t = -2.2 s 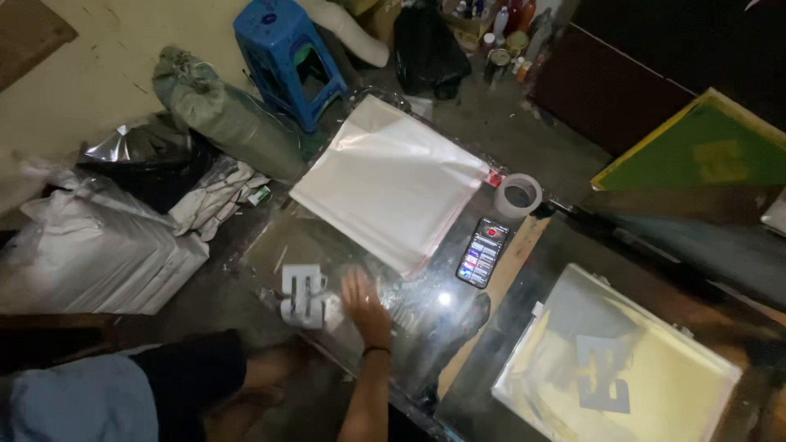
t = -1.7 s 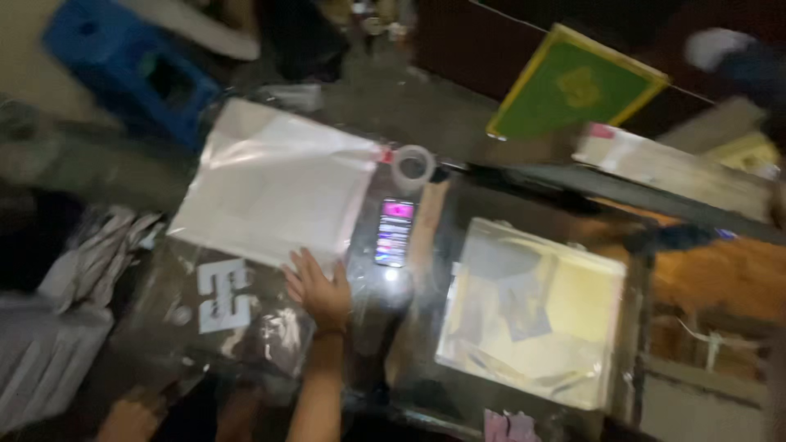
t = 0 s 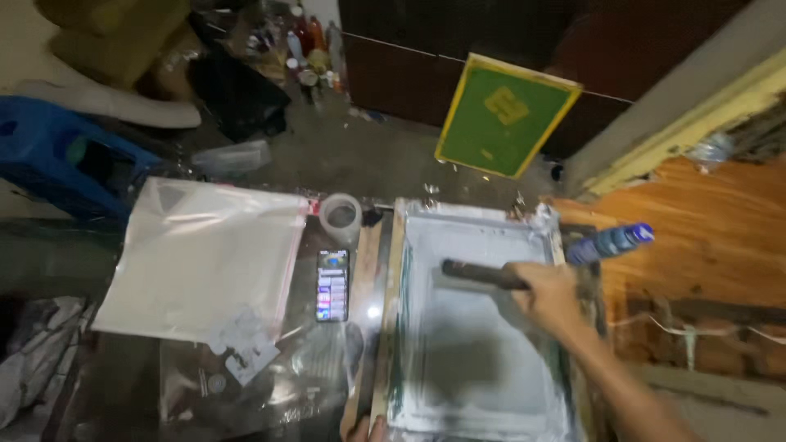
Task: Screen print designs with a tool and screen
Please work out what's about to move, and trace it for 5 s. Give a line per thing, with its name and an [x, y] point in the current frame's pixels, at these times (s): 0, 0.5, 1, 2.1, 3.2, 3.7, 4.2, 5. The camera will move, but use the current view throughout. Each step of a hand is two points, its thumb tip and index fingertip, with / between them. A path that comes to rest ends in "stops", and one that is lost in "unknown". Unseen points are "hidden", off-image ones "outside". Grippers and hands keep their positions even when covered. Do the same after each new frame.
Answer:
dark squeegee: [504, 277] [480, 332] [478, 386] [577, 335] [609, 212] [540, 293] [482, 257] [477, 336]
wooden-framed printing screen: [479, 325] [472, 332] [470, 324] [525, 333] [510, 278] [486, 332] [470, 331] [460, 316]
clear plastic bag: hidden hidden hidden [489, 396] [243, 390] [224, 388] stops
left hand: [238, 398]/[249, 372] [375, 422]/[380, 436] [378, 421]/[373, 425] [429, 412]/[426, 396] [138, 429]/[151, 414] [372, 418]/[371, 394] [372, 417]/[369, 438] [367, 414]/[370, 436]
right hand: [509, 292]/[510, 276] [473, 340]/[470, 329] [480, 403]/[473, 394] [597, 372]/[592, 325] [631, 269]/[652, 180] [568, 330]/[565, 281] [474, 278]/[473, 253] [476, 359]/[475, 334]

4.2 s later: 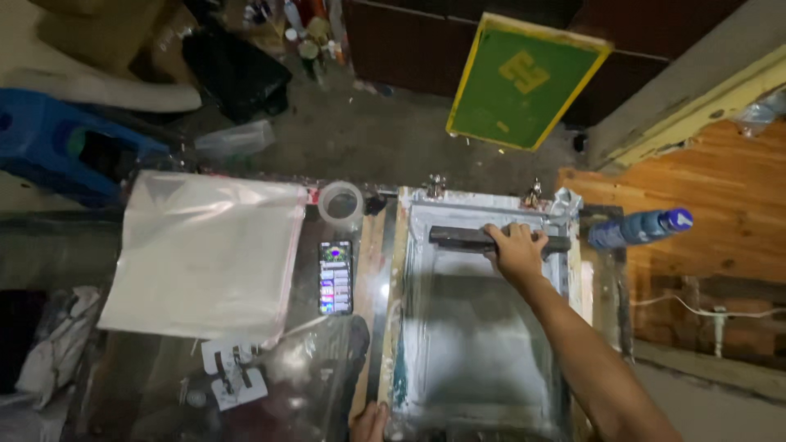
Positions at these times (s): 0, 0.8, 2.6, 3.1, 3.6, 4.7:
dark squeegee: [497, 241] [493, 325] [683, 80] [631, 208] [586, 317] [488, 397]
wooden-framed printing screen: [485, 319] [473, 306] [544, 172] [515, 249] [484, 328] [469, 317]
clear plastic bag: hidden hidden [411, 337] [219, 304] [168, 323] hidden
left hand: [384, 408]/[382, 429] [378, 408]/[381, 429] [324, 325]/[346, 296] [168, 360]/[170, 323] [374, 416]/[400, 388] [378, 404]/[381, 413]
right hand: [488, 263]/[488, 236] [491, 349]/[490, 323] [698, 101]/[744, 63] unknown

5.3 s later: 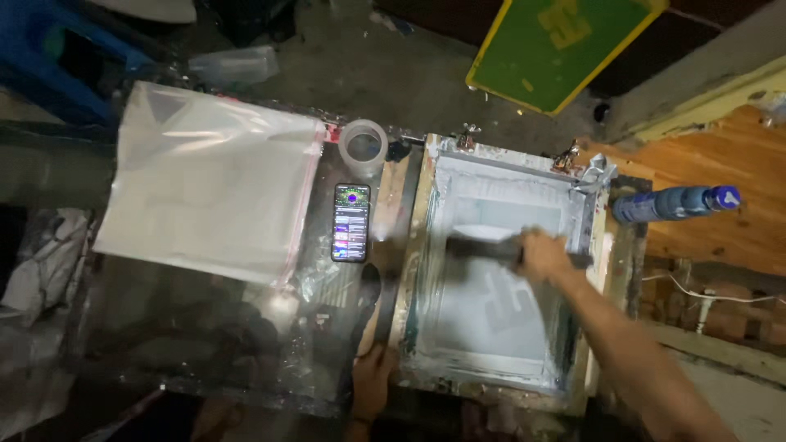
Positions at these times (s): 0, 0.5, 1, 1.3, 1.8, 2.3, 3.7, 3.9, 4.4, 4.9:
dark squeegee: [516, 253] [615, 406] outside outside [728, 131] [648, 286] [510, 279] [519, 230] [545, 372] [716, 257]
wooden-framed printing screen: [501, 276] [554, 323] [631, 198] [631, 189] [587, 195] [532, 292] [503, 275] [502, 277] [534, 299] [586, 271]
clear plastic bag: [523, 302] [523, 302] [513, 301] [456, 295] [250, 306] [228, 316] [228, 316] [228, 316] [228, 316] [187, 317]
left hand: [393, 357]/[394, 369] [440, 398]/[424, 345] [448, 322]/[445, 310] [351, 317]/[360, 308] [147, 342]/[157, 331] [388, 355]/[404, 336] [396, 361]/[381, 378] [395, 363]/[383, 379] [408, 364]/[412, 337] [301, 360]/[279, 330]
right hand: [514, 274]/[506, 250] outside/[640, 373] outside outside [747, 191]/[740, 228] [680, 347]/[678, 283] [504, 295]/[507, 281] [509, 247]/[515, 240] [569, 403]/[583, 355] [741, 255]/outside

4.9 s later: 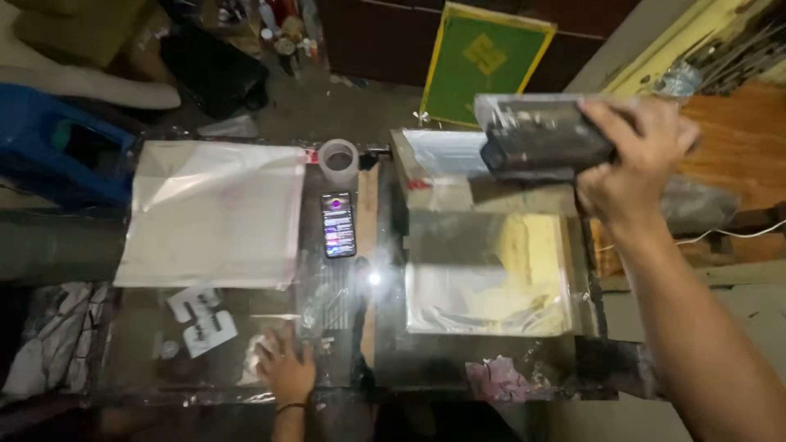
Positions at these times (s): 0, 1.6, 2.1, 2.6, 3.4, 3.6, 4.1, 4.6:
dark squeegee: [565, 135] [564, 103] [506, 167] [470, 171] [480, 280] [478, 216] [499, 283] [568, 110]
wooden-framed printing screen: [497, 172] [503, 163] [486, 221] [477, 249] [464, 235] [468, 233] [481, 236] [514, 157]
clear plastic bag: [485, 276] [284, 303] [268, 289] hidden hidden hidden hidden hidden
clear plastic bag: hidden [497, 266] hidden hidden hidden hidden hidden [493, 285]
left hand: [311, 348]/[288, 324] [210, 348]/[193, 345] unknown
right hand: [580, 132]/[592, 105] [597, 137]/[580, 86] [505, 179]/[500, 164] [469, 183]/[461, 178] [481, 296]/[477, 285] [477, 234]/[468, 217] [520, 296]/[502, 276] [595, 134]/[594, 95]

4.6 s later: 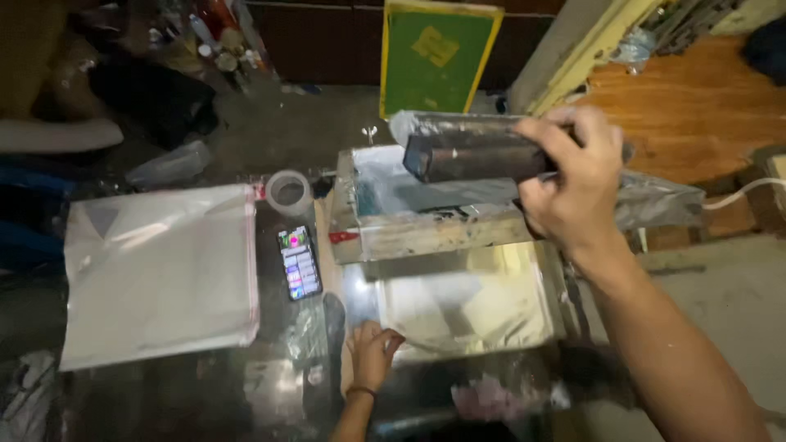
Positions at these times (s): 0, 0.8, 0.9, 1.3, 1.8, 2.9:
dark squeegee: [497, 150] [492, 70] [491, 108] [479, 207] [435, 200] [439, 224]
wooden-framed printing screen: [448, 206] [433, 174] [428, 202] [435, 244] [442, 254] [435, 261]
clear plastic bag: [464, 304] [258, 357] [230, 386] [223, 388] stops
left hand: [406, 344]/[404, 345] [173, 435]/[185, 409] outside [332, 371]/[336, 343] [374, 366]/[375, 380] [367, 371]/[373, 379]
right hand: [531, 174]/[523, 133] [531, 115]/[515, 68] [529, 151]/[520, 109] [511, 240]/[498, 200] [437, 216]/[433, 210] [440, 240]/[433, 226]

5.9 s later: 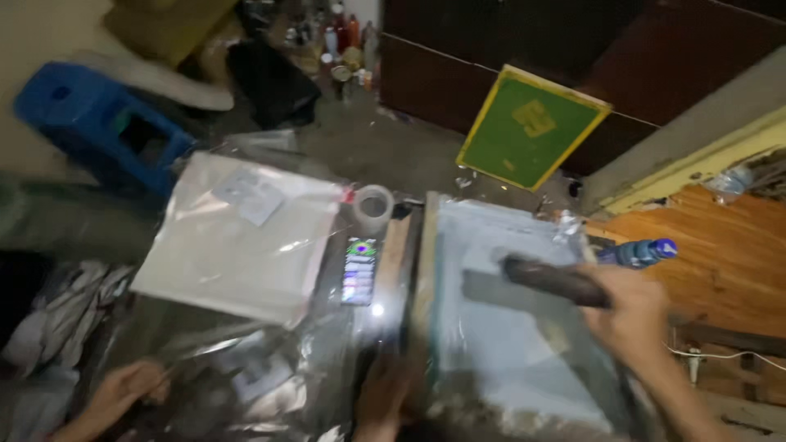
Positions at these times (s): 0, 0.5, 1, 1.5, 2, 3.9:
dark squeegee: [571, 282] [503, 310] [497, 390] [507, 300] [563, 370] [599, 283]
wooden-framed printing screen: [522, 319] [491, 322] [496, 319] [493, 315] [535, 318] [510, 295]
left hand: [400, 384]/[401, 370] [393, 386]/[391, 409] [396, 390]/[390, 384] [393, 385]/[397, 376] [446, 400]/[432, 374] [389, 370]/[400, 345]
right hand: [591, 310]/[578, 277] [497, 320]/[494, 311] [490, 401]/[485, 383] [500, 317]/[496, 296] [586, 402]/[584, 350] [625, 320]/[624, 275]

